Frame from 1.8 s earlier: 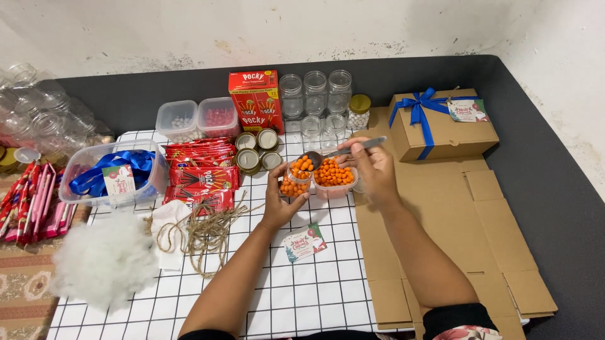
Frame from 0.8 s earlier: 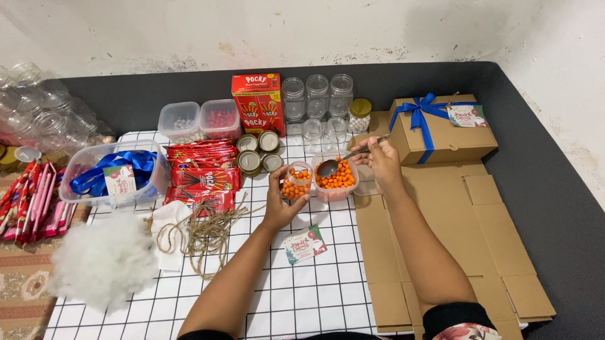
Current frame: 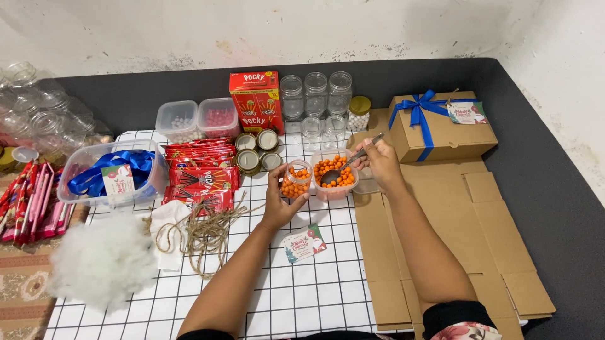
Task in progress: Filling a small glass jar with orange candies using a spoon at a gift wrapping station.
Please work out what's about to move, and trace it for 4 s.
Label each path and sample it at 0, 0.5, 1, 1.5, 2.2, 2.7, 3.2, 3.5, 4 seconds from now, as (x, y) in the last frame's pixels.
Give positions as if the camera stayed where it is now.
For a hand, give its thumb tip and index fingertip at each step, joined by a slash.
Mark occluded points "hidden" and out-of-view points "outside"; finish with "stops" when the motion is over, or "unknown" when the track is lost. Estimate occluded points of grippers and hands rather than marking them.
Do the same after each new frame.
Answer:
metal spoon: (351, 161) (352, 161) (357, 157) (353, 150) (355, 149) (353, 161) (359, 153) stops
right hand: (367, 138)/(358, 147) (365, 140)/(356, 148) (376, 137)/(367, 144) (380, 132)/(370, 139) (365, 142)/(356, 147) (356, 145)/(352, 154) (374, 133)/(363, 143) (372, 136)/(361, 145) (382, 134)/(373, 140)

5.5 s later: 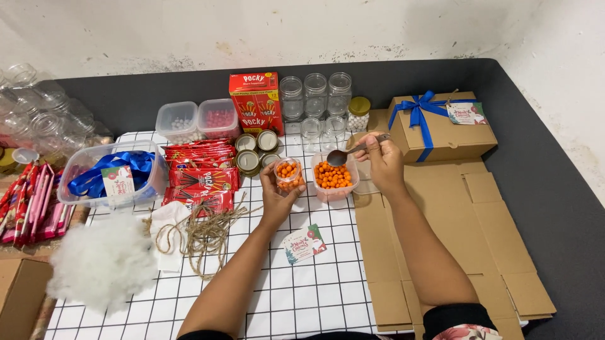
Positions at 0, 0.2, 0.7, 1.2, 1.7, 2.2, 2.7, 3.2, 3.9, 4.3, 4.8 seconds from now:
small glass jar of orange candies: (288, 176) (290, 176) (297, 179) stops
metal spoon: (356, 149) (352, 152) (358, 158) (360, 154) (341, 155) (350, 150) (352, 154) (358, 155) (364, 151) (343, 155) (345, 153)
left hand: (306, 186)/(275, 162) (307, 189)/(278, 162) (312, 193)/(287, 163) stops
right hand: (374, 134)/(362, 142) (370, 134)/(359, 142) (371, 138)/(361, 146) (381, 135)/(372, 141) (361, 141)/(348, 148) (374, 141)/(358, 146) (360, 141)/(352, 149) (371, 138)/(361, 146) (382, 134)/(373, 139) (365, 139)/(352, 146) (371, 143)/(355, 148)

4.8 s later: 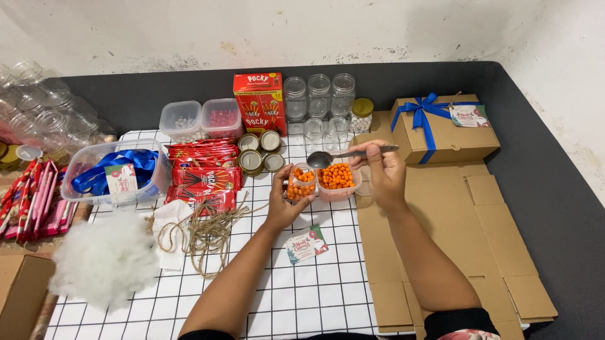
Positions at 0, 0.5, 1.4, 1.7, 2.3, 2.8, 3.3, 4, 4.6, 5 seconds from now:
metal spoon: (348, 154) (355, 156) (364, 154) (366, 150) (334, 164) (363, 148) (356, 157) (362, 157) (344, 156) (342, 158)
right hand: (374, 145)/(358, 149) (373, 137)/(362, 145) (384, 136)/(376, 142) (390, 132)/(380, 138) (353, 160)/(342, 164) (387, 136)/(370, 142) (373, 138)/(362, 146) (380, 138)/(371, 145) (367, 142)/(352, 150) (361, 154)/(348, 157)

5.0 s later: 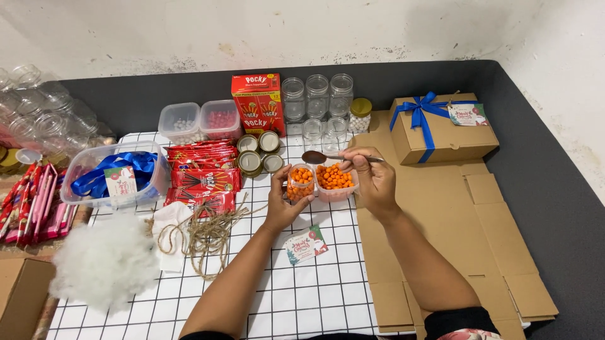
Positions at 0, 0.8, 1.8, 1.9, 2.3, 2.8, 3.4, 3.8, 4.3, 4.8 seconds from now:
metal spoon: (340, 158) (357, 154) (353, 162) (354, 162) (355, 162) (352, 164) (351, 164) (356, 160) (362, 152) (334, 159)
right hand: (359, 154)/(346, 157) (371, 136)/(361, 146) (367, 140)/(358, 149) (369, 140)/(360, 148) (368, 139)/(360, 148) (364, 141)/(357, 150) (364, 142)/(355, 150) (374, 140)/(364, 147) (384, 134)/(375, 140) (350, 153)/(340, 157)

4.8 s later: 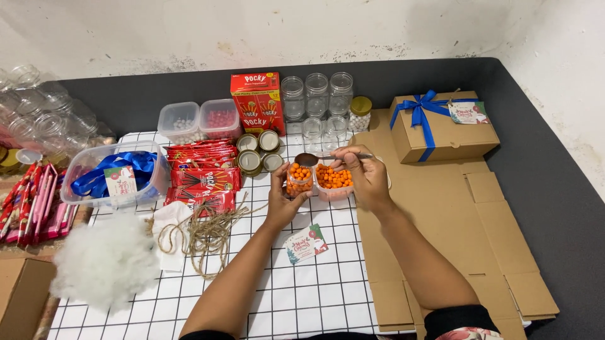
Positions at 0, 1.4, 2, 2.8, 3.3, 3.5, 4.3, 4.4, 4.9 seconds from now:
metal spoon: (333, 158) (318, 177) (315, 171) (316, 171) (324, 164) (354, 155) (352, 160) (352, 160) (358, 157)
right hand: (350, 152)/(339, 156) (329, 173)/(319, 176) (329, 182)/(320, 179) (331, 181)/(321, 179) (339, 169)/(332, 169) (369, 146)/(357, 151) (365, 140)/(356, 148) (366, 140)/(356, 148) (377, 137)/(367, 143)

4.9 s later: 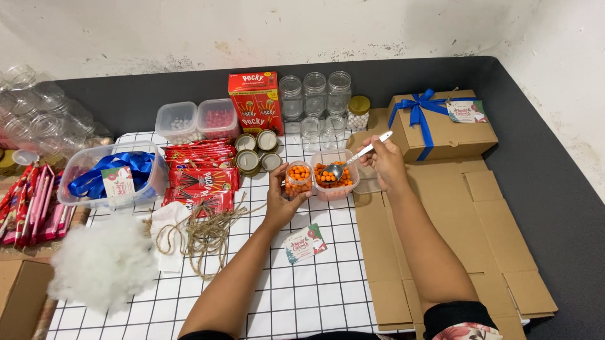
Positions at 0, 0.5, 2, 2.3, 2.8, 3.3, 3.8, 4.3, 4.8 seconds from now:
metal spoon: (356, 156) (344, 150) (332, 158) (328, 163) (336, 159) (335, 158) (364, 143) (380, 148) (424, 193)
left hand: (312, 194)/(287, 164) (313, 194)/(288, 164) (312, 194)/(287, 163) (312, 193)/(287, 162) (312, 192)/(287, 162) (312, 193)/(287, 162) (310, 190)/(284, 165) (313, 193)/(287, 167) (320, 196)/(321, 176)
right hand: (376, 137)/(366, 142) (370, 135)/(356, 142) (353, 154)/(342, 158) (347, 155)/(336, 158) (359, 145)/(345, 153) (361, 142)/(349, 148) (386, 132)/(374, 138) (398, 139)/(382, 139) (377, 200)/(375, 182)

